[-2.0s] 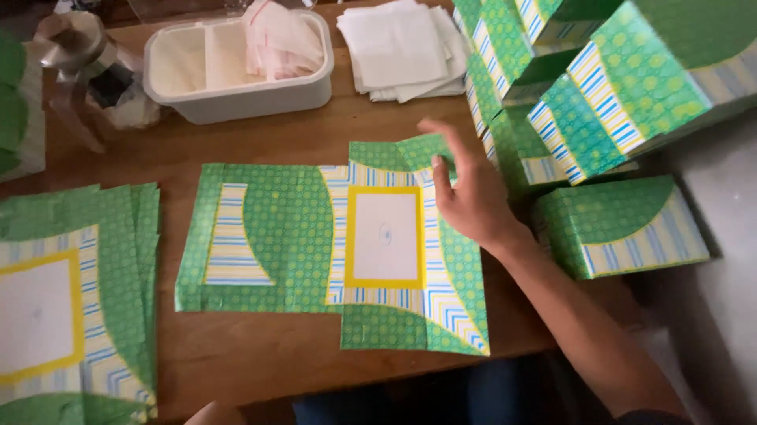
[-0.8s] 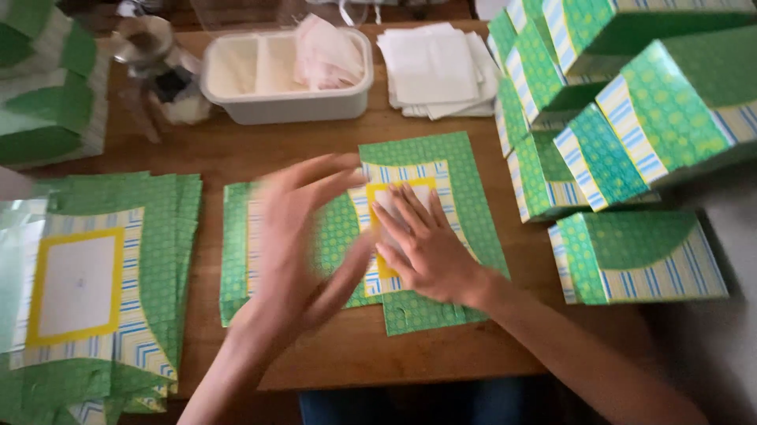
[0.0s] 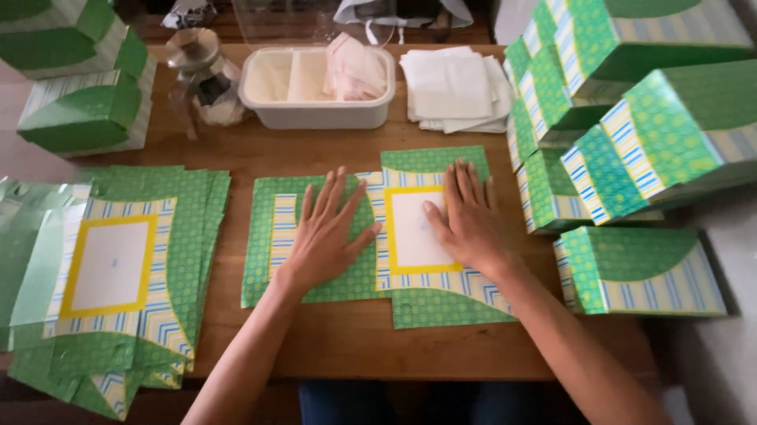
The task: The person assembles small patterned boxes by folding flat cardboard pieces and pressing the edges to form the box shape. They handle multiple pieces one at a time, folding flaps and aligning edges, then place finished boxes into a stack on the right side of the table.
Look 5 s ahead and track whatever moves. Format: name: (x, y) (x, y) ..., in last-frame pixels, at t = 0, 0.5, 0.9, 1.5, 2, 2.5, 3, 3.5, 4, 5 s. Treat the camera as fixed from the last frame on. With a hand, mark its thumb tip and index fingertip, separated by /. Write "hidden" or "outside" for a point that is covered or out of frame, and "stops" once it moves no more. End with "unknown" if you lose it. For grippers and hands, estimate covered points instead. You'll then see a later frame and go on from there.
green patterned flat cardboard box blank: (378, 236) (379, 238) (375, 241) (376, 241) (378, 237) (381, 236) (380, 238) (13, 228) (212, 247) (323, 242)
left hand: (382, 225)/(363, 184) (312, 280)/(282, 230) (315, 289)/(279, 239) (316, 287)/(272, 237) (322, 282)/(270, 242) (323, 284)/(252, 262) (290, 262)/(251, 230) outside (349, 308)/(375, 237) (445, 255)/(418, 173)
right hand: (422, 210)/(446, 173) (427, 204)/(448, 169) (368, 268)/(363, 227) (410, 217)/(417, 176) (417, 210)/(433, 175) (419, 211)/(435, 176) (422, 209)/(433, 178) (432, 206)/(426, 174) (438, 203)/(415, 205) (443, 201)/(439, 196)

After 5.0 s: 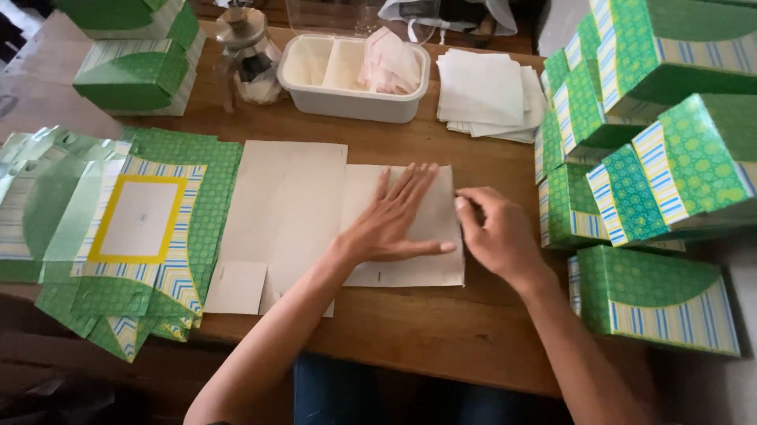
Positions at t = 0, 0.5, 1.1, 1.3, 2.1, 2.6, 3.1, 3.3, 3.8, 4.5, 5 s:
left hand: (452, 254)/(437, 170) (438, 269)/(443, 189) (444, 280)/(448, 194) stops
right hand: (458, 201)/(454, 196) (435, 237)/(442, 206) (445, 311)/(451, 266) (444, 305)/(449, 261) (441, 238)/(452, 207) (448, 199)/(460, 168) (452, 221)/(460, 186) (451, 229)/(458, 192) (454, 310)/(453, 265) (453, 274)/(450, 237) (451, 215)/(448, 187)

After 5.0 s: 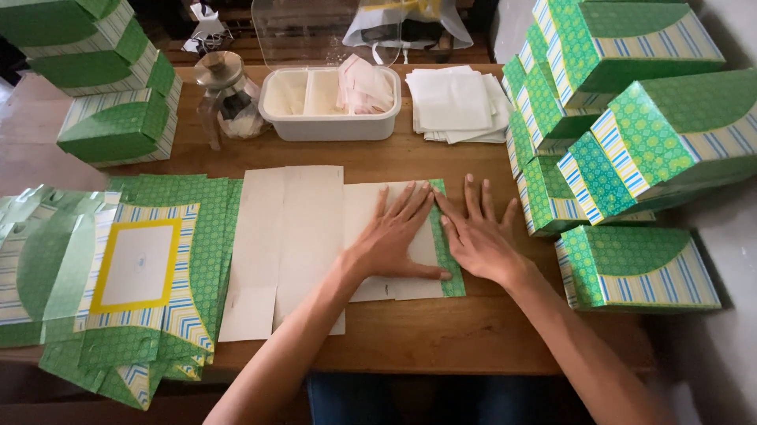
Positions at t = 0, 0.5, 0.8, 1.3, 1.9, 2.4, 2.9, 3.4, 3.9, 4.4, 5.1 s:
green patterned flat cardboard box blank: (339, 244) (341, 246) (340, 246) (341, 244) (340, 244) (338, 244) (337, 244) (336, 245) (338, 246) (360, 242) (361, 251)
left hand: (450, 283)/(433, 197) (447, 279)/(433, 197) (446, 281)/(431, 195) (447, 280)/(431, 194) (448, 281)/(434, 198) (448, 283)/(433, 198) (446, 280)/(431, 194) (446, 281)/(430, 192) (425, 233)/(401, 163) (338, 343)/(294, 270) (235, 363)/(240, 342)
right hand: (443, 217)/(435, 192) (445, 231)/(437, 202) (455, 279)/(448, 241) (460, 300)/(452, 263) (443, 220)/(439, 196) (441, 213)/(439, 188) (455, 297)/(451, 254) (447, 247)/(441, 216) (457, 234)/(438, 226) (478, 243)/(469, 213) (483, 218)/(476, 195)

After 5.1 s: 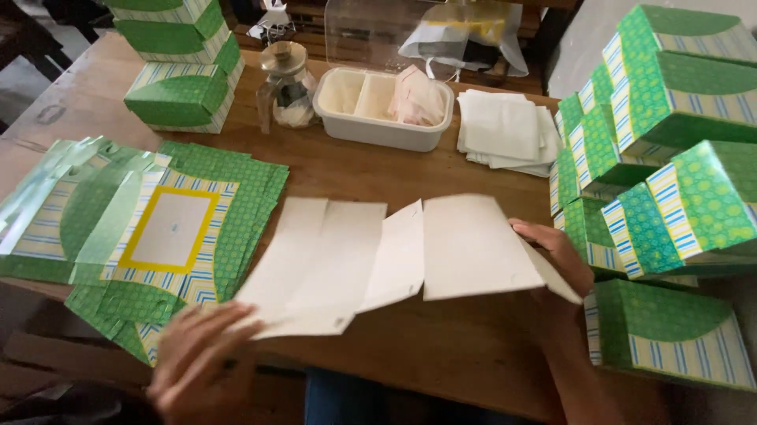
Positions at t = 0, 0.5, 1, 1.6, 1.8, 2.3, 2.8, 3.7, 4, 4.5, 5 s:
green patterned flat cardboard box blank: (390, 260) (378, 220) (382, 259) (389, 253) (392, 253) stops
left hand: (250, 344)/(258, 324) (243, 151)/(227, 166) (448, 265)/(449, 209) (477, 296)/(482, 245) (475, 296)/(488, 249) (484, 288)/(488, 239) (485, 287)/(492, 246) (481, 299)/(484, 241) (480, 299)/(483, 242) (483, 299)/(483, 240) (477, 296)/(486, 237)
right hand: (518, 251)/(514, 226) (524, 236)/(521, 234) (484, 242)/(493, 236) (521, 249)/(509, 246) (531, 284)/(516, 265) (495, 298)/(488, 275) (487, 303)/(483, 277) (485, 248)/(493, 217) (486, 246)/(493, 215) (484, 250)/(492, 221) (486, 335)/(488, 290)

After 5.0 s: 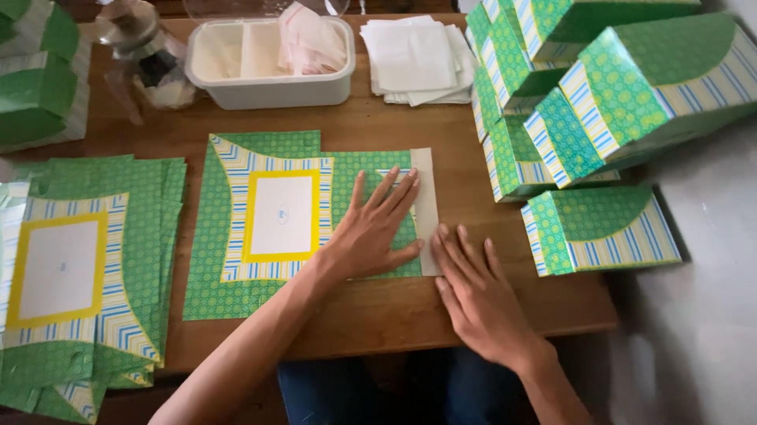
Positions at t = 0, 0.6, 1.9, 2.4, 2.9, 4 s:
left hand: (423, 244)/(419, 182) (425, 245)/(420, 185) (427, 248)/(418, 185) (425, 247)/(418, 185) (426, 245)/(419, 184) (385, 211)/(376, 143)
right hand: (437, 282)/(431, 237) (437, 271)/(431, 231) (426, 212)/(425, 178) (434, 277)/(429, 238) (437, 279)/(433, 240) (435, 221)/(405, 206)

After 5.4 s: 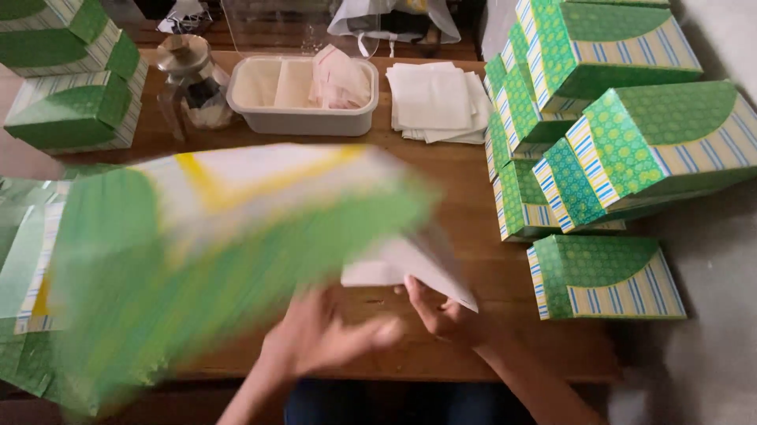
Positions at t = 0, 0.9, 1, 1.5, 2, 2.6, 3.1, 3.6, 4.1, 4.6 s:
green patterned flat cardboard box blank: (307, 242) (376, 215) (379, 219) (383, 239) (398, 262) (402, 261) stops
left hand: (395, 329)/(358, 245) (438, 293)/(432, 236) (440, 306)/(435, 245) (427, 355)/(435, 291) (431, 407)/(446, 349) (444, 395)/(453, 342) (444, 376)/(453, 340) stops
right hand: (416, 289)/(411, 275) (421, 333)/(414, 353) (441, 340)/(433, 371) (462, 358)/(476, 384) (463, 374)/(475, 407) (455, 402)/(454, 377) (460, 397)/(450, 377) (438, 387)/(450, 339) outside/(454, 375) (449, 397)/(448, 351)

